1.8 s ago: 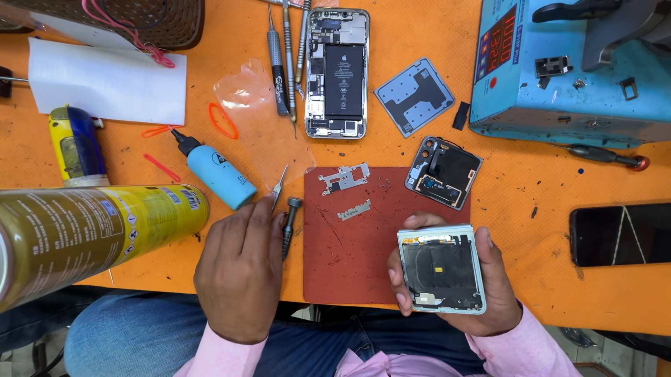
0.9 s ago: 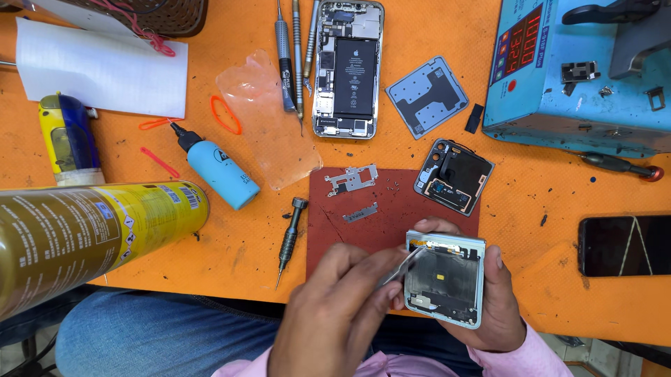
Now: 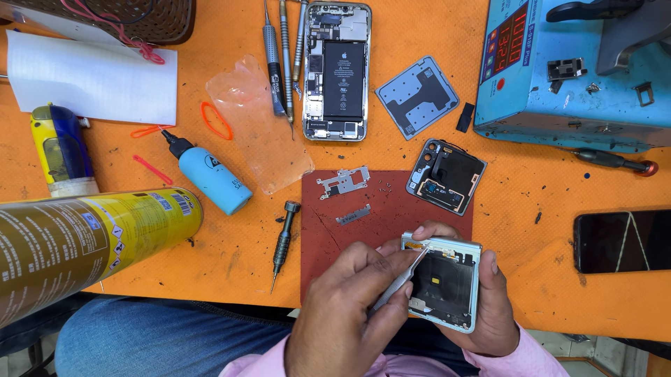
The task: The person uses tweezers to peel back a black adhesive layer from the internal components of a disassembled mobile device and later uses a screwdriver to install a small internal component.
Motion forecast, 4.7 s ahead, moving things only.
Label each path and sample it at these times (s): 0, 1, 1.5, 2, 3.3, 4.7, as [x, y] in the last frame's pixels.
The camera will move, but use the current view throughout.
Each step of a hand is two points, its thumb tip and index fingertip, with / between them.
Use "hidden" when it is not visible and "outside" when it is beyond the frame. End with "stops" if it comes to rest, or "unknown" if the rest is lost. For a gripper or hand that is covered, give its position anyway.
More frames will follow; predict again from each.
light blue folding phone: [440, 282] [438, 277] [439, 274] [448, 274] [453, 286] [446, 292]
silver tweezers: [398, 281] [386, 269] [380, 263] hidden [245, 243] [245, 243]
black adhesive coil sheet: [437, 281] [436, 276] [437, 271] [445, 272] [450, 286] [446, 297]
small narrow metal bracket: [442, 250] [440, 245] [399, 221] [359, 197] stops
left hand: [407, 296]/[412, 250] [412, 285]/[424, 238] [387, 270]/[393, 226] [347, 250]/[351, 203] [367, 342]/[363, 302] [427, 325]/[419, 298]
right hand: [498, 246]/[419, 236] [493, 246]/[419, 230] [495, 237]/[418, 226] [505, 235]/[424, 224] [513, 251]/[430, 228] [504, 251]/[415, 241]

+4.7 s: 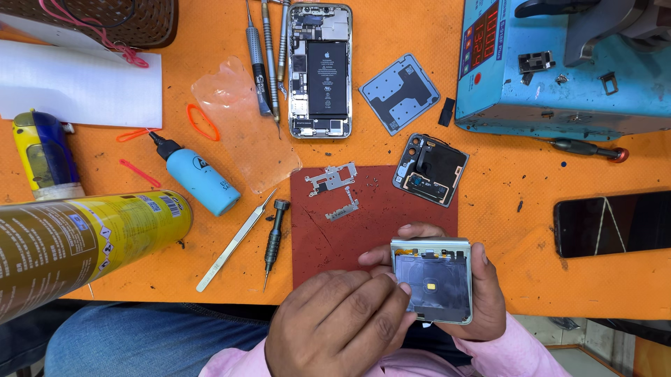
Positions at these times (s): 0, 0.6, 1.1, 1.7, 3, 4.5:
silver tweezers: [236, 241] [241, 218] [237, 239] [425, 259] [428, 254] hidden
black adhesive coil sheet: [432, 286] [429, 276] [423, 276] [421, 285] [425, 279] [424, 269]
left hand: [413, 312]/[404, 285] [239, 247]/[224, 230] [235, 257]/[222, 245] [381, 298]/[405, 254] [398, 287]/[418, 248] [345, 262]/[353, 230]
right hand: [485, 238]/[401, 234] [487, 236]/[405, 222] [480, 239]/[398, 222] [470, 250]/[390, 229] [477, 248]/[400, 224] [488, 244]/[413, 218]

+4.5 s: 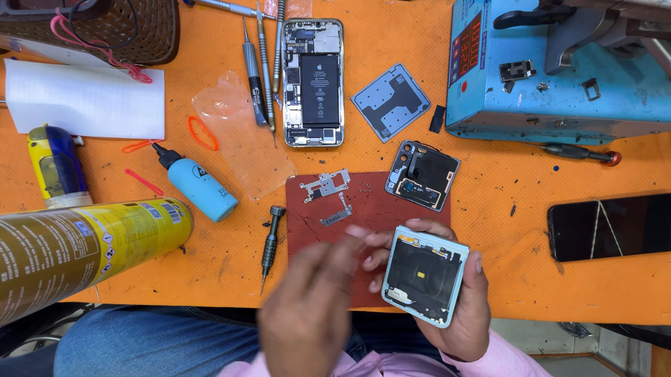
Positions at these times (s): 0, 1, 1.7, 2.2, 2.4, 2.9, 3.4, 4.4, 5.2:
light blue folding phone: [424, 278] [418, 271] [403, 274] [406, 278] [409, 278] [412, 281] [414, 281] [413, 281] [411, 275]
black adhesive coil sheet: [421, 275] [409, 271] [394, 274] [398, 278] [399, 281] [397, 283] [400, 288] [399, 279] [405, 285]
left hand: [343, 269]/[350, 237] [431, 342]/[375, 235] [393, 330]/[374, 245] [387, 316]/[372, 248] [397, 310]/[373, 261] [423, 303]/[414, 283] [424, 297]/[419, 280] [416, 290]/[398, 246] [407, 319]/[424, 290]
right hand: [484, 250]/[410, 225] [466, 293]/[424, 225] [411, 320]/[406, 228] [411, 326]/[415, 240] [414, 323]/[419, 241] [415, 326]/[419, 246] [414, 325]/[420, 247] [415, 323]/[422, 243] [417, 319]/[422, 241]

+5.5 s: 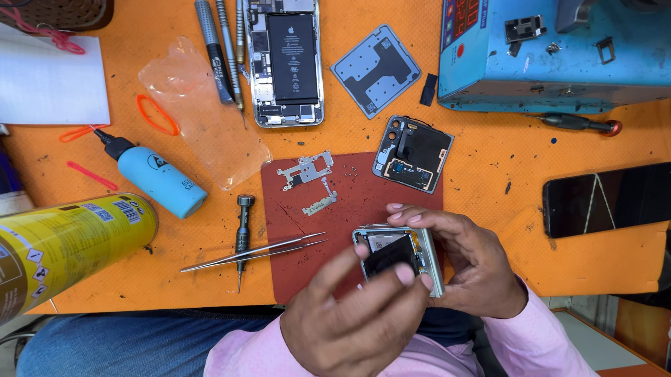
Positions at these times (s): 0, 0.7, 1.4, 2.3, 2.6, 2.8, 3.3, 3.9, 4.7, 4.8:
left hand: [412, 311]/[420, 291] [397, 302]/[422, 286] [409, 298]/[424, 278] [410, 282]/[416, 275] [405, 287]/[419, 275] [388, 278]/[407, 274] [392, 277]/[416, 272] [407, 281]/[421, 271] [408, 287]/[421, 277] [414, 291]/[420, 276]
right hand: [411, 297]/[412, 224] [409, 302]/[410, 224] [408, 303]/[409, 221] [403, 296]/[408, 222] [405, 298]/[407, 222] [401, 296]/[408, 220] [406, 291]/[408, 220] [400, 289]/[406, 220] stops

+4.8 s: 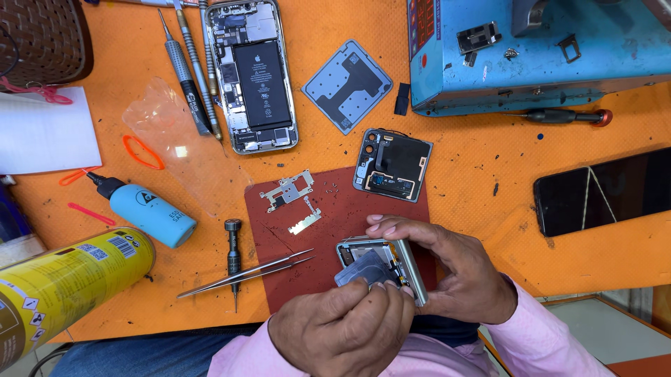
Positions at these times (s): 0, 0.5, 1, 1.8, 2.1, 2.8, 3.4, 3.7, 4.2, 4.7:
light blue folding phone: [383, 271] [382, 273] [389, 272] [384, 267] [382, 274] [433, 276] [521, 278] [479, 271] [409, 306] [394, 324]
black adhesive coil sheet: [366, 272] [364, 272] [317, 275] [291, 264] [271, 268] [322, 217] [395, 213] [382, 215] [372, 216] [372, 216]
left hand: [398, 308]/[402, 294] [387, 303]/[394, 290] [333, 272]/[310, 260] [252, 287]/[233, 285] [230, 303]/[190, 291] [293, 278]/[281, 278] [371, 259]/[379, 236] [347, 268]/[353, 240] [407, 360]/[359, 288] [364, 358]/[366, 301]
right hand: [389, 305]/[388, 233] [387, 304]/[387, 234] [399, 324]/[395, 233] [399, 316]/[393, 221] [400, 325]/[391, 226] [452, 326]/[443, 226] [550, 333]/[544, 220] [514, 330]/[493, 211] [442, 354]/[419, 233] [466, 274]/[398, 221]

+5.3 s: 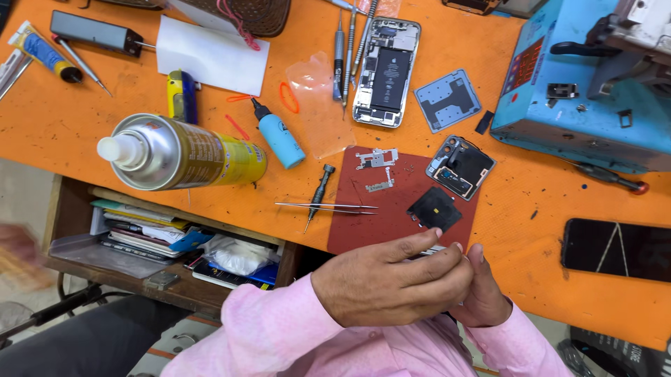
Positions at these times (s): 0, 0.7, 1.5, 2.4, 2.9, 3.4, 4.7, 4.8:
light blue folding phone: [435, 254] [467, 266] [461, 259] [448, 256] [441, 254] stops
dark precision screwdriver: [319, 195] [323, 173] hidden [372, 233] [395, 235] [410, 242] [434, 232] [426, 236]
left hand: [444, 290]/[466, 268] [328, 184]/[320, 153] [362, 245]/[361, 234] [387, 238]/[365, 216] [408, 242]/[393, 215] [407, 249]/[410, 222] [418, 255]/[430, 229] [429, 249]/[424, 227]
right hand: [482, 243]/[421, 252] [523, 232]/[440, 241] [509, 223]/[435, 232] [497, 221]/[422, 231] [486, 220]/[419, 225] [486, 221]/[421, 225] [479, 222]/[429, 227] [480, 224]/[423, 233]

